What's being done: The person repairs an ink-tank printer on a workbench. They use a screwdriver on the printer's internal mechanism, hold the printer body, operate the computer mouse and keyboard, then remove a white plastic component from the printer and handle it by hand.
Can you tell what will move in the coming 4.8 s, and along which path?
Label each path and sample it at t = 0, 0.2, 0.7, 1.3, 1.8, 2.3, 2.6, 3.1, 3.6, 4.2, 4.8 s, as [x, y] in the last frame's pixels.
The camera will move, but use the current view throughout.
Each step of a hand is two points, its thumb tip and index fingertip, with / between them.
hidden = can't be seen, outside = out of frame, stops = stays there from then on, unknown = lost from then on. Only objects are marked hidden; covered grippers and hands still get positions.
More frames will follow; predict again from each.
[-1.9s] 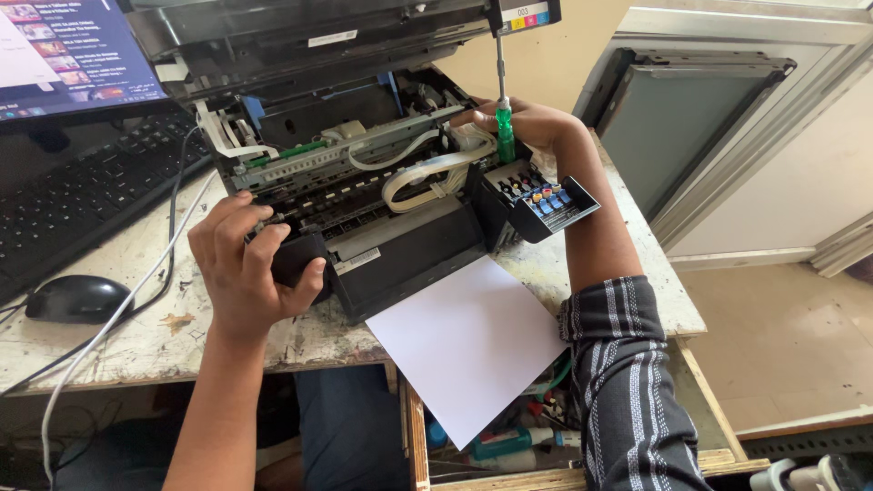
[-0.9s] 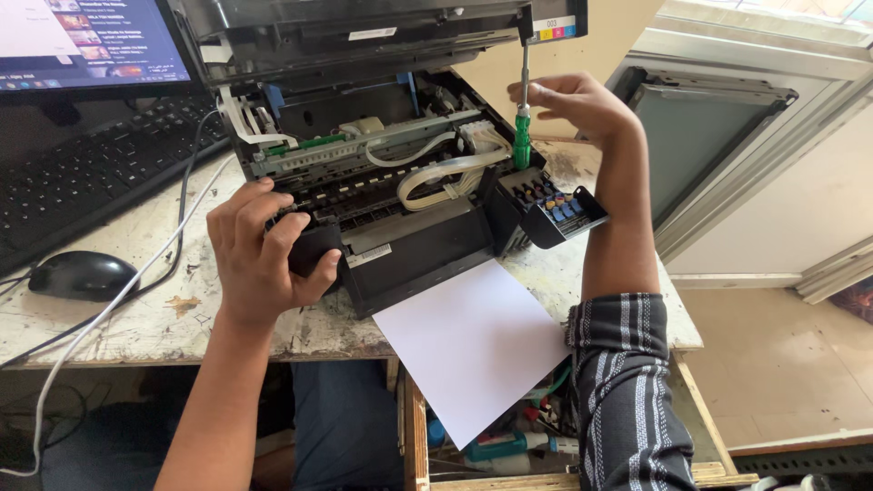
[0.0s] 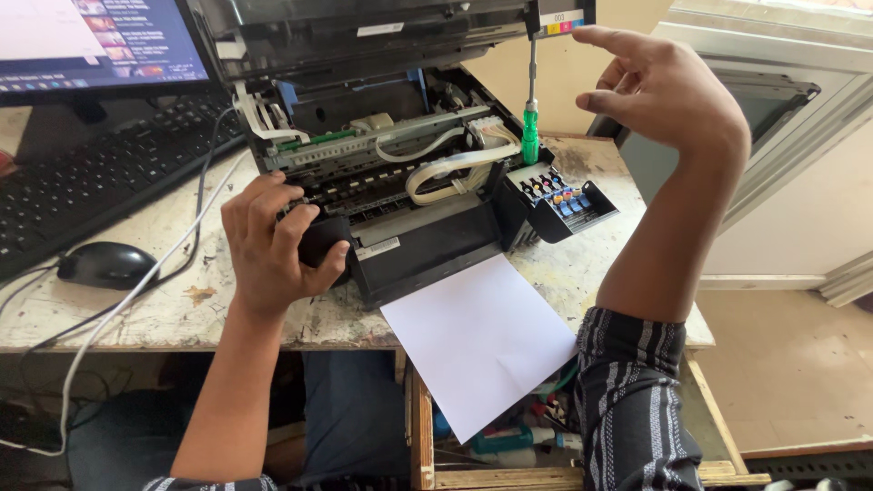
left hand: [347, 236]/[313, 212] [346, 235]/[311, 211] [345, 227]/[314, 199] stops
right hand: [582, 103]/[580, 29] [571, 107]/[568, 27] [563, 104]/[560, 35] [561, 99]/[562, 30] [559, 98]/[558, 25] [554, 99]/[557, 27] [553, 97]/[554, 29] [564, 93]/[564, 28] [560, 95]/[566, 28] [558, 95]/[565, 26] [546, 100]/[554, 32]

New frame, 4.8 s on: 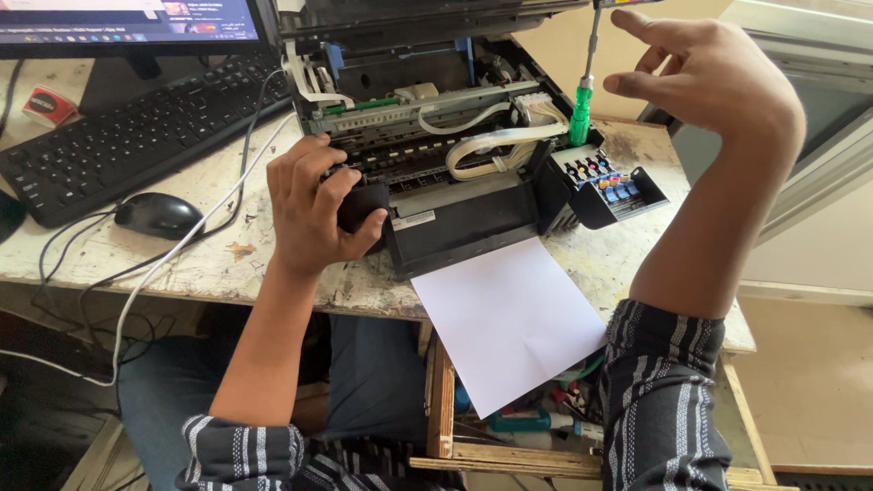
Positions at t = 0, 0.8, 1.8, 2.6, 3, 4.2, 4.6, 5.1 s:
black printer scanner lid: [436, 14] [436, 14] [436, 14] [436, 14] [436, 14] [436, 14] [419, 21] [419, 20]
right hand: [607, 88]/[624, 12] [627, 88]/[657, 78] [622, 84]/[656, 69] [615, 85]/[637, 15] [618, 88]/[638, 12] [542, 88]/[552, 19] [543, 61]/[574, 12] [542, 64]/[565, 13]

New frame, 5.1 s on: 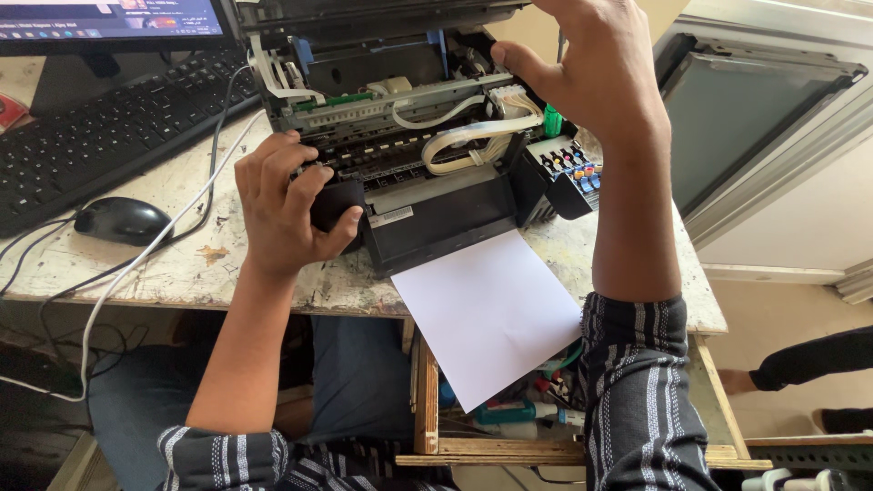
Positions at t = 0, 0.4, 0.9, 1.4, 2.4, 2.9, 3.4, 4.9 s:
black printer scanner lid: [382, 14] [382, 12] [376, 19] [373, 20] [377, 21] [373, 23] [391, 2] outside
left hand: [359, 200]/[327, 172] [361, 198]/[329, 171] [357, 202]/[324, 173] [357, 203]/[324, 174] [358, 202]/[326, 175] [359, 204]/[327, 173] [347, 203]/[326, 178] outside/[567, 483]
right hand: [511, 58]/[531, 5] [509, 57]/[541, 13] [504, 61]/[538, 16] [502, 64]/[537, 17] [499, 67]/[534, 14] [498, 67]/[538, 23] [493, 78]/outside [489, 61]/[514, 18]

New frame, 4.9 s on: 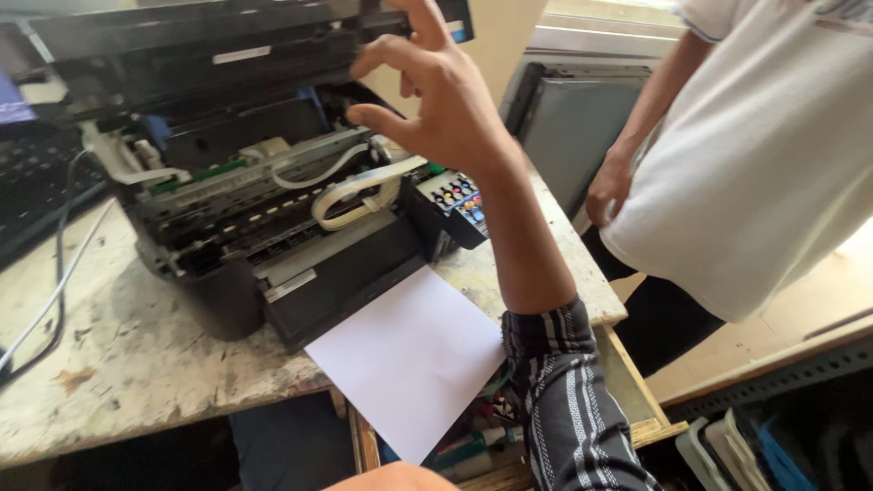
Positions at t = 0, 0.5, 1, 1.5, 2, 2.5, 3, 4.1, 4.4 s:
black printer scanner lid: [245, 52] [245, 52] [263, 52] [263, 49] [266, 34] [270, 32] [265, 32] stops
left hand: outside [579, 489]/[646, 472] [569, 441]/[573, 372] outside outside [355, 483]/[395, 483] [179, 254]/[140, 195] [148, 279]/[139, 208] [148, 277]/[142, 209]
right hand: [353, 114]/[367, 73] [350, 114]/[365, 77] [354, 132]/[361, 81] [359, 120]/[365, 74] [359, 116]/[365, 74] [356, 115]/[363, 72] [351, 105]/[359, 51] [347, 109]/[344, 31] [347, 106]/[348, 20]

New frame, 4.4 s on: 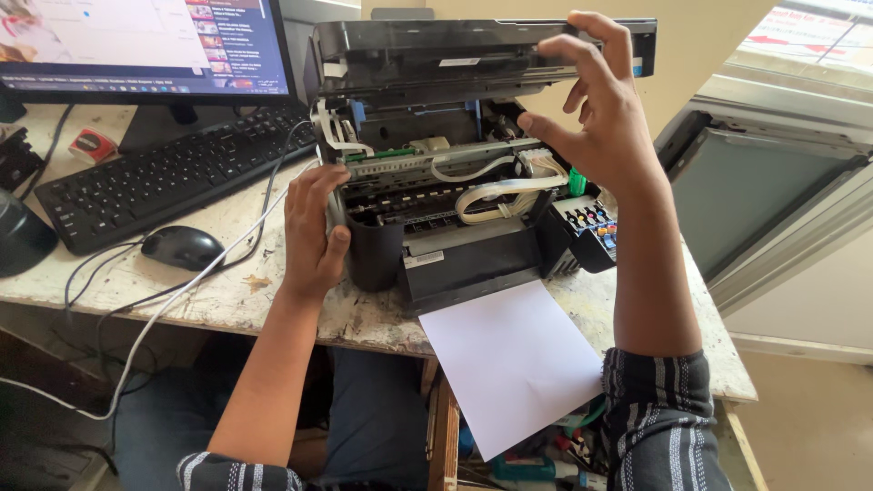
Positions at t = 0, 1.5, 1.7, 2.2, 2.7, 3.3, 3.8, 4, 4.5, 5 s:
left hand: [343, 224]/[346, 174] [345, 223]/[357, 198] [342, 223]/[351, 186] [336, 228]/[331, 168] [340, 222]/[332, 167] [344, 219]/[337, 171] stops

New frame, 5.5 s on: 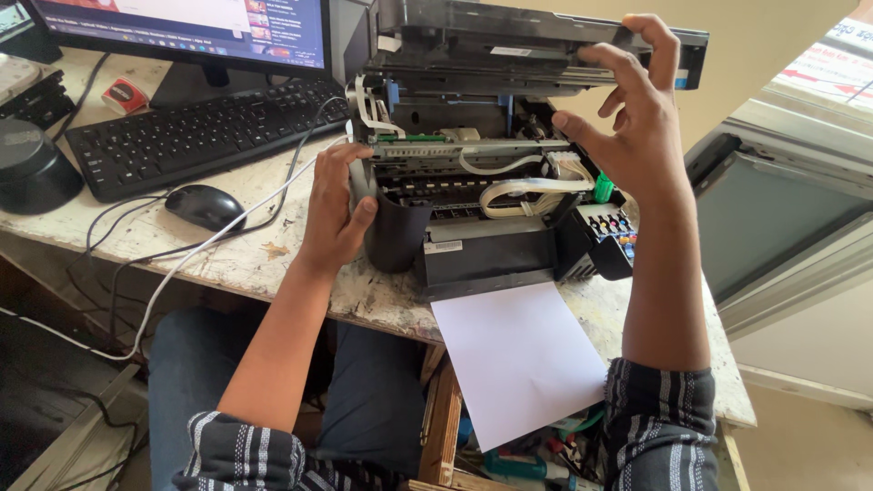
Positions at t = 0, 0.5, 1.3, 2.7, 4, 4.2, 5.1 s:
black printer scanner lid: [524, 48] [522, 48] [519, 50] [520, 55] [518, 60] stops
left hand: [373, 199]/[368, 151] [372, 199]/[370, 152] [371, 200]/[370, 153] [372, 199]/[370, 155] [371, 199]/[379, 170] stops
right hand: [554, 124]/[587, 60] [554, 124]/[590, 59] [560, 124]/[588, 65] [570, 120]/[606, 51] [563, 117]/[588, 67] [566, 121]/[589, 66] [571, 120]/[589, 57]

